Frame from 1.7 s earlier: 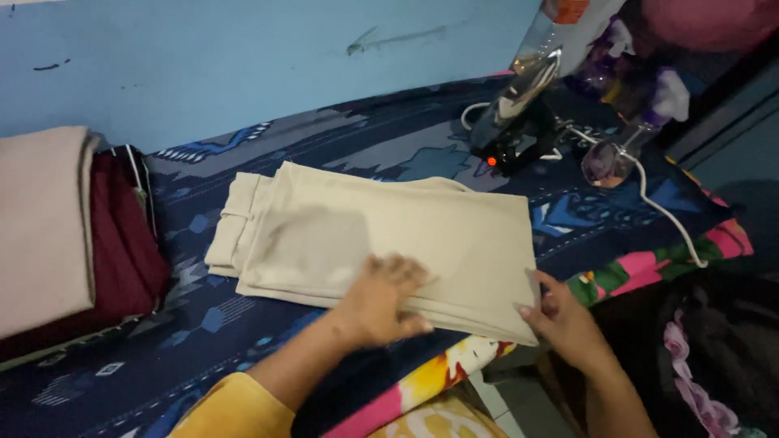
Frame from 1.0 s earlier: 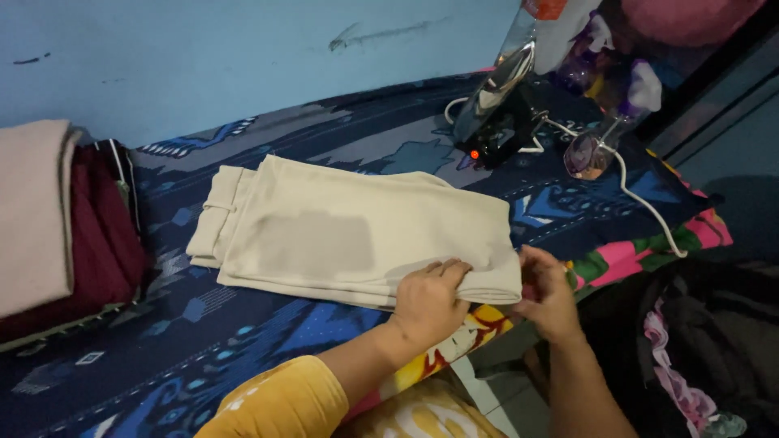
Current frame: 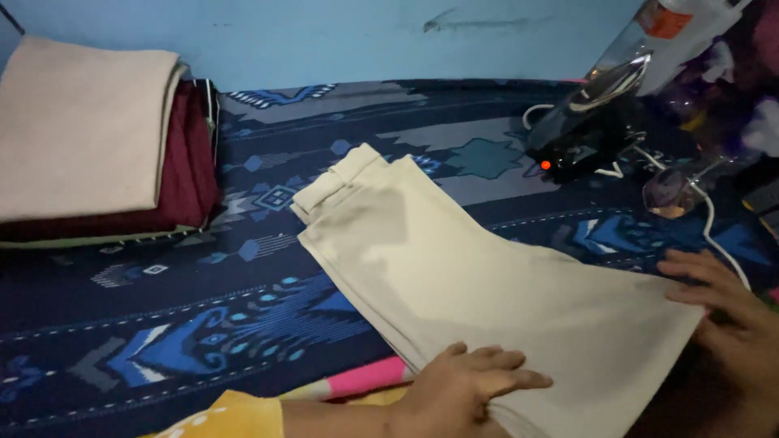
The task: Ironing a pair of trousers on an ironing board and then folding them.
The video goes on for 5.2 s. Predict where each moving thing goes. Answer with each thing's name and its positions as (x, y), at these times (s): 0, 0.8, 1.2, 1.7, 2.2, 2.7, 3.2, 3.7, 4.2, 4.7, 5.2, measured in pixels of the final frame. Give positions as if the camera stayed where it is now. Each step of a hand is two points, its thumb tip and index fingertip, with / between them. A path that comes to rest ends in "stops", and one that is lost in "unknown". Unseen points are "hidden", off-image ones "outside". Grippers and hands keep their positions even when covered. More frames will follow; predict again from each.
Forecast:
cream trousers: (475, 298) (411, 241) (405, 239) (396, 232) (395, 235) (414, 221) (397, 209) (407, 229) (408, 232) (408, 231) (491, 105)
left hand: (491, 428)/(542, 382) (359, 258)/(360, 243) (356, 266)/(347, 238) (346, 282)/(322, 259) (389, 338)/(347, 273) (393, 354)/(395, 299) (413, 330)/(424, 292) (400, 265)/(379, 214) (339, 217)/(324, 186) (334, 214)/(322, 192) (322, 196)/(347, 195)
right hand: (671, 313)/(666, 295) (414, 152)/(414, 149) (427, 153)/(420, 141) (453, 178)/(449, 153) (423, 210)/(421, 179) (332, 259)/(312, 232) (338, 216)/(324, 193) (402, 187)/(402, 158) (443, 199)/(453, 192) (455, 208)/(443, 180) (503, 82)/(477, 7)

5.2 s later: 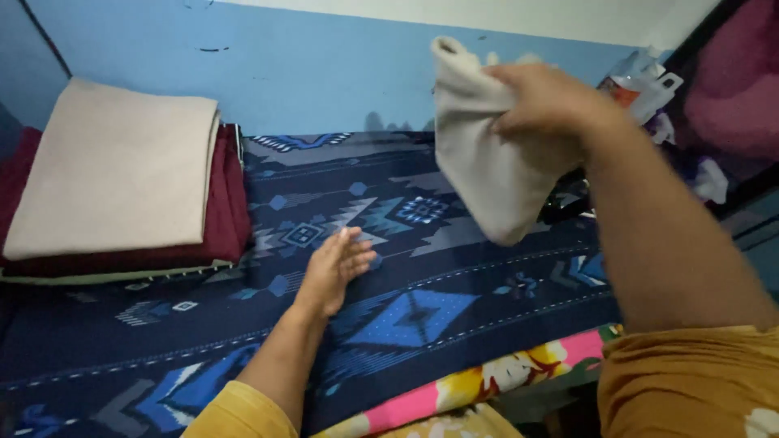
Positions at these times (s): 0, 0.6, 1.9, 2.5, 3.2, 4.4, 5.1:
cream trousers: (499, 152) (420, 248) (408, 274) (411, 268) (415, 275) (403, 289) (408, 273)
left hand: (341, 233)/(359, 231) (362, 249)/(326, 232) (354, 254)/(340, 262) (394, 350)/(389, 315) (404, 373)/(413, 356) (336, 228)/(336, 229) (347, 235)/(352, 226)
right hand: (507, 134)/(481, 76) (404, 323)/(376, 294) (479, 275)/(488, 279) (481, 272)/(486, 271) (495, 273)/(488, 274) (411, 218)/(417, 201) (417, 205)/(408, 183)

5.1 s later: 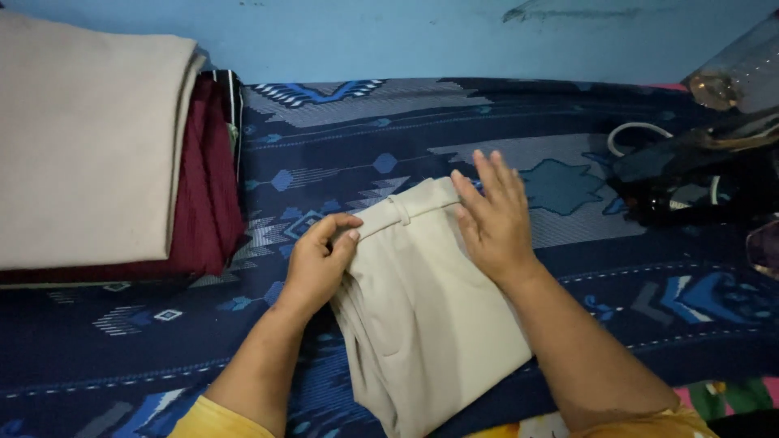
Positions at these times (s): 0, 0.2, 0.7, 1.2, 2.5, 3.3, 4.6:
cream trousers: (426, 304) (425, 309) (436, 296) (432, 294) (431, 294) (427, 311) (410, 309)
black and chrome corded iron: (694, 168) (694, 168) (694, 168) (694, 168) (694, 168) (694, 168) (436, 234)
left hand: (353, 241)/(361, 227) (353, 242)/(360, 230) (343, 238)/(353, 229) (339, 231)/(348, 225) (349, 236)/(352, 222) (349, 239)/(355, 229) (322, 225)/(333, 216)
right hand: (450, 211)/(441, 178) (426, 242)/(419, 200) (387, 385)/(353, 320) outside/(339, 386) (428, 406)/(418, 383) (679, 234)/(748, 241) (452, 210)/(468, 188)

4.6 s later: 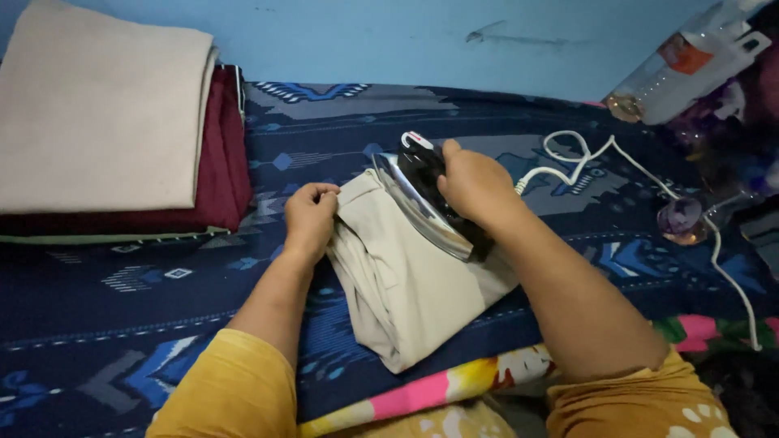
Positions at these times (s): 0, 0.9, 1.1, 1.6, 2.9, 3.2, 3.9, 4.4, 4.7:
cream trousers: (408, 274) (403, 266) (401, 268) (402, 270) (413, 273) (410, 273) (409, 260) (410, 251) (407, 252)
black and chrome corded iron: (432, 198) (472, 248) (440, 257) (441, 275) (475, 251) (474, 250) (498, 264) (432, 284) (438, 277)
left hand: (332, 201)/(341, 195) (329, 197)/(335, 184) (332, 196)/(336, 183) (336, 194)/(341, 187) (404, 265)/(381, 206) (400, 268)/(381, 206) (382, 240)/(381, 196) (366, 213)/(346, 178) (367, 207)/(350, 184)
right hand: (444, 181)/(454, 165) (497, 244)/(506, 219) (468, 249)/(473, 220) (474, 276)/(476, 247) (500, 240)/(510, 222) (496, 241)/(508, 222) (535, 263)/(533, 231) (469, 268)/(469, 259) (474, 259)/(476, 249)

